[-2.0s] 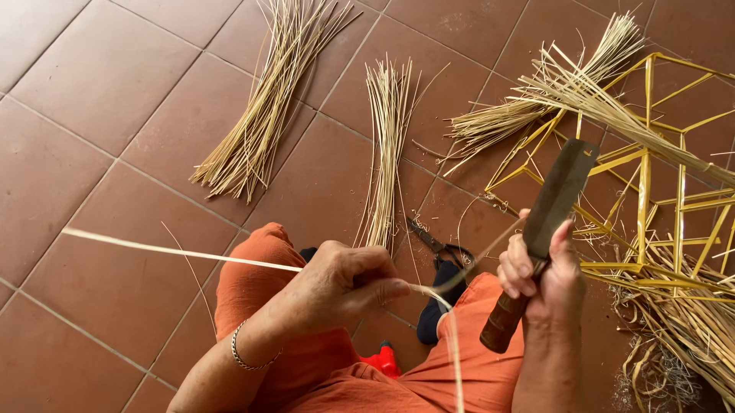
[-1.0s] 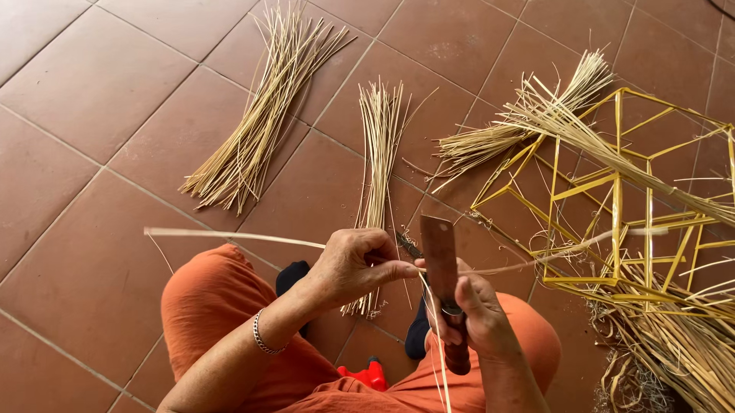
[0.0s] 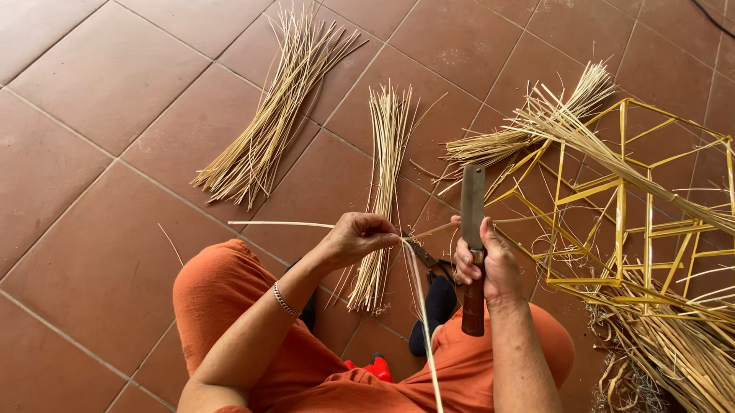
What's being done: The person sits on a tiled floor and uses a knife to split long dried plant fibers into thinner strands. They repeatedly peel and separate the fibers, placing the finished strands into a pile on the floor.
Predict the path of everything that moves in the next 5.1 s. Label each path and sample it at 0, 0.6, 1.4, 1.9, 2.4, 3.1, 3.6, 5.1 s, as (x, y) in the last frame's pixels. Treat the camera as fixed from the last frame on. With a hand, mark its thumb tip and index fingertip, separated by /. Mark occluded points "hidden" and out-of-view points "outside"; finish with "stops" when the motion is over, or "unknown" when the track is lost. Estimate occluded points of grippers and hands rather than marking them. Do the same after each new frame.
cleaver-style knife with wooden handle: (473, 247) (470, 244) (434, 240) (437, 228) (447, 215) (405, 230) (387, 237) (429, 257)
long thin plant fiber strip: (402, 239) (396, 222) (402, 225) (391, 226) (392, 217) (408, 185) (423, 218) (382, 327)
left hand: (396, 240)/(396, 239) (388, 222)/(389, 223) (389, 226)/(390, 227) (384, 224)/(385, 225) (380, 224)/(380, 224) (364, 219)/(366, 221) (366, 220)/(357, 220) (366, 331)/(343, 327)
right hand: (490, 219)/(455, 219) (491, 222)/(448, 209) (441, 213)/(415, 216) (442, 199)/(420, 203) (450, 191)/(429, 195) (408, 200)/(379, 205) (398, 207)/(365, 220) (456, 228)/(402, 248)

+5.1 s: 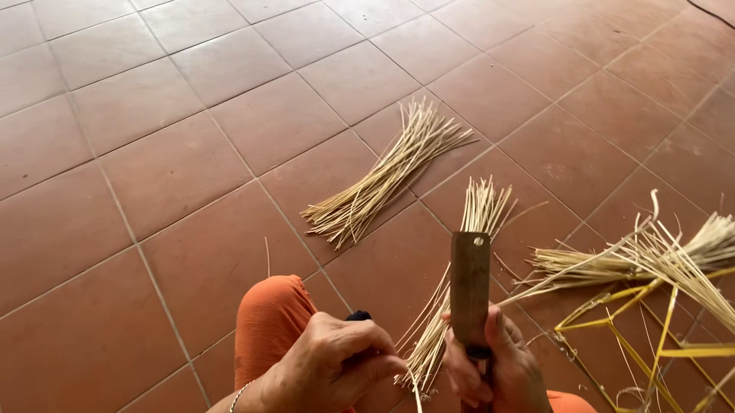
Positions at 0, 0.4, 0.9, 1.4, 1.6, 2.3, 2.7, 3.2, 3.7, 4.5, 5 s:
cleaver-style knife with wooden handle: (472, 333) (478, 317) (473, 305) (429, 326) (447, 363) (403, 335) (408, 333) (424, 325) (431, 319) (455, 307) (442, 306)
long thin plant fiber strip: (413, 376) (415, 361) (396, 374) (444, 372) (472, 241) (423, 235) (440, 258) (454, 257) (459, 271) (452, 287) (474, 257)
thin plant fiber strand: hidden hidden hidden (463, 286) (444, 296) (456, 284) stops
left hand: (401, 369)/(383, 358) (400, 358)/(394, 347) (391, 369)/(388, 360) (355, 351)/(359, 345) (336, 293)/(343, 290) (379, 317)/(387, 303) (381, 326)/(385, 320) (377, 341)/(378, 339) (367, 348)/(367, 345) (330, 367)/(330, 366) (365, 353)/(373, 336)
right hand: (505, 315)/(450, 316) (505, 291)/(457, 293) (495, 274)/(455, 276) (426, 304)/(414, 316) (414, 316)/(404, 316) (398, 324)/(389, 296) (401, 326)/(395, 307) (419, 316)/(419, 302) (427, 310)/(429, 297) (452, 296)/(454, 286) (440, 297)/(444, 285)

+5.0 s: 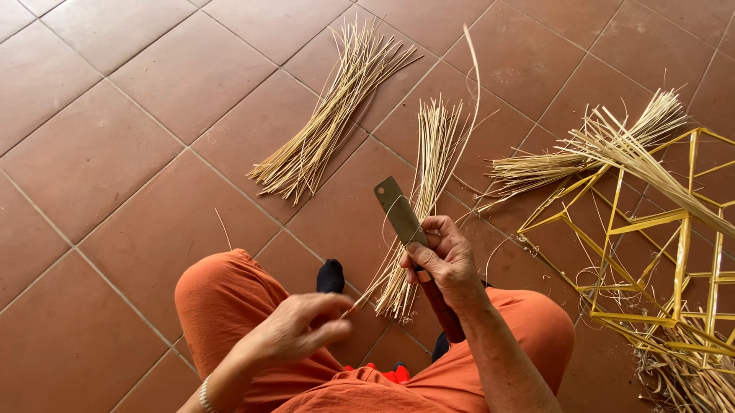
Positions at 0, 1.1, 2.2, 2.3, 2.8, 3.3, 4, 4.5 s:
cleaver-style knife with wooden handle: (418, 255) (450, 245) (411, 259) (415, 255) (429, 247) (488, 240) (453, 272) (449, 249)
long thin plant fiber strip: (442, 195) (420, 239) (332, 288) (334, 288) (322, 292) (336, 288) (340, 259) (340, 266)
left hand: (346, 322)/(352, 302) (290, 317)/(294, 317) (371, 268)/(370, 262) (365, 271)/(366, 267) (341, 286)/(343, 287) (335, 291)/(336, 292) (336, 267)/(340, 262) (329, 276)/(336, 271)
right hand: (413, 245)/(416, 232) (448, 233)/(452, 219) (405, 246)/(409, 235) (411, 244)/(414, 233) (426, 234)/(429, 224) (494, 225)/(496, 221) (459, 251)/(444, 209) (454, 233)/(462, 194)

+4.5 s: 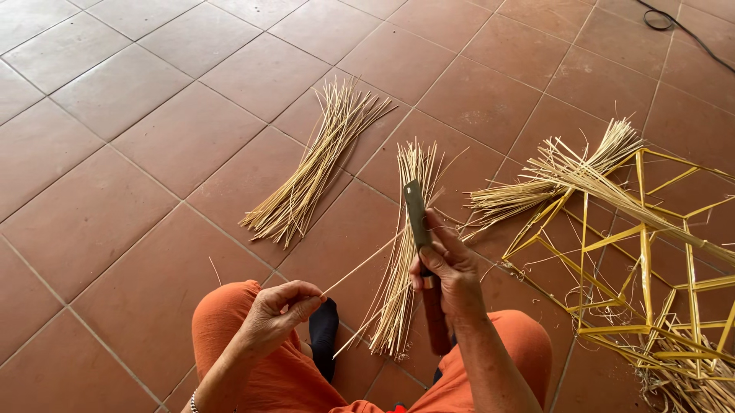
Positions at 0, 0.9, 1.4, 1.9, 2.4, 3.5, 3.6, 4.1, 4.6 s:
cleaver-style knife with wooden handle: (426, 264) (458, 254) (464, 276) (399, 275) (380, 295) (380, 292) (382, 290) (363, 318) (379, 298)
long thin plant fiber strip: (327, 291) (393, 238) (390, 222) (380, 247) (371, 244) (393, 235) (398, 234) (392, 240) (399, 235)
left hand: (317, 304)/(324, 298) (392, 248)/(389, 243) (321, 296)/(328, 291) (342, 292)/(351, 290) (333, 311)/(343, 304) (337, 333)/(341, 333) (335, 335)/(339, 336) (340, 319)/(345, 312) (338, 332)/(343, 330)
right hand: (428, 248)/(431, 213) (464, 242)/(455, 221) (469, 228)/(449, 203) (391, 262)/(381, 244) (374, 285)/(363, 268) (373, 285)/(371, 275) (375, 283)/(374, 272) (354, 313)/(351, 299) (373, 289)/(374, 278)

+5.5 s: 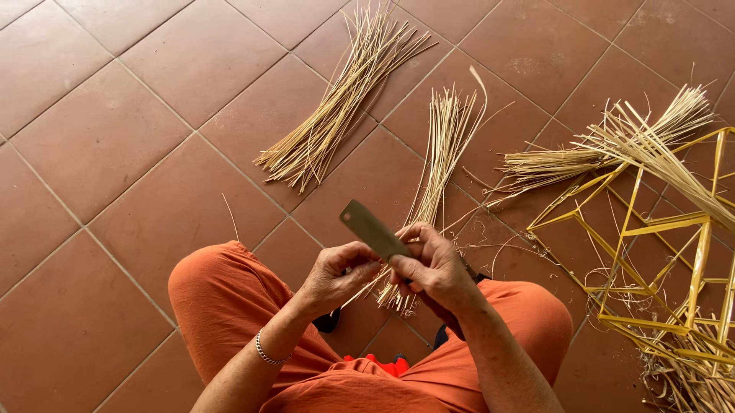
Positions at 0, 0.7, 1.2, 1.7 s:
cleaver-style knife with wooden handle: (402, 262) (444, 243) (419, 255) (457, 239)
long thin plant fiber strip: (440, 201) (478, 193) (462, 189) (491, 195)
left hand: (377, 269)/(383, 263) (358, 287)/(364, 286) (384, 260)/(388, 259) (367, 270)/(371, 273)
right hand: (399, 255)/(400, 240) (440, 233)/(443, 223) (414, 242)/(417, 235) (452, 227)/(457, 220)

